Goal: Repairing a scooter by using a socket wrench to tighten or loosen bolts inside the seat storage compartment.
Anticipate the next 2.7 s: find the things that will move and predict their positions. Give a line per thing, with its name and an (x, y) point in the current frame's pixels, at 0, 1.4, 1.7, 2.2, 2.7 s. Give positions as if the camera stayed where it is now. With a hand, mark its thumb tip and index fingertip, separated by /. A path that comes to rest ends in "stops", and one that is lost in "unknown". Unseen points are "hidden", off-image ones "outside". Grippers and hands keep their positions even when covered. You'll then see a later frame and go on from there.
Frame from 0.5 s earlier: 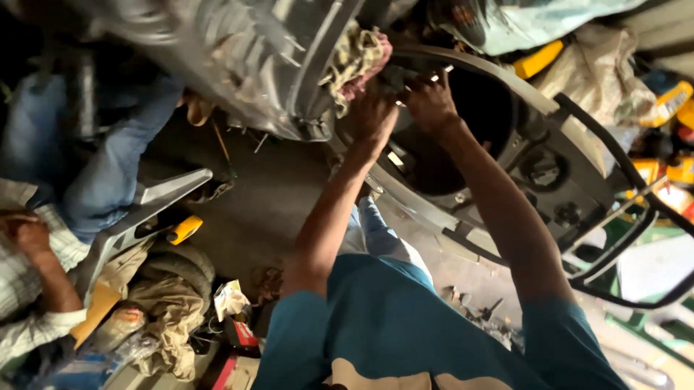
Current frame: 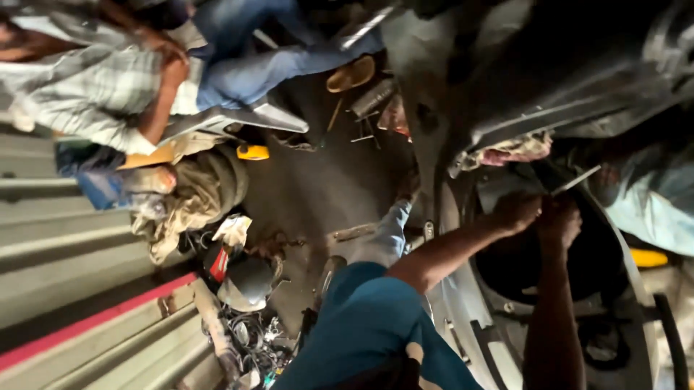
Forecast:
metal T-handle socket wrench: (562, 190) hidden (554, 188) (523, 178) (537, 196)
left hand: (539, 209)/(543, 208) (527, 189)/(538, 170) (532, 190)/(531, 186) (523, 180)/(520, 149) (533, 185)/(528, 170)
right hand: (546, 197)/(557, 198) (529, 188)/(540, 177) (535, 187)/(541, 176) (508, 201)/(522, 188) (547, 201)/(568, 196)

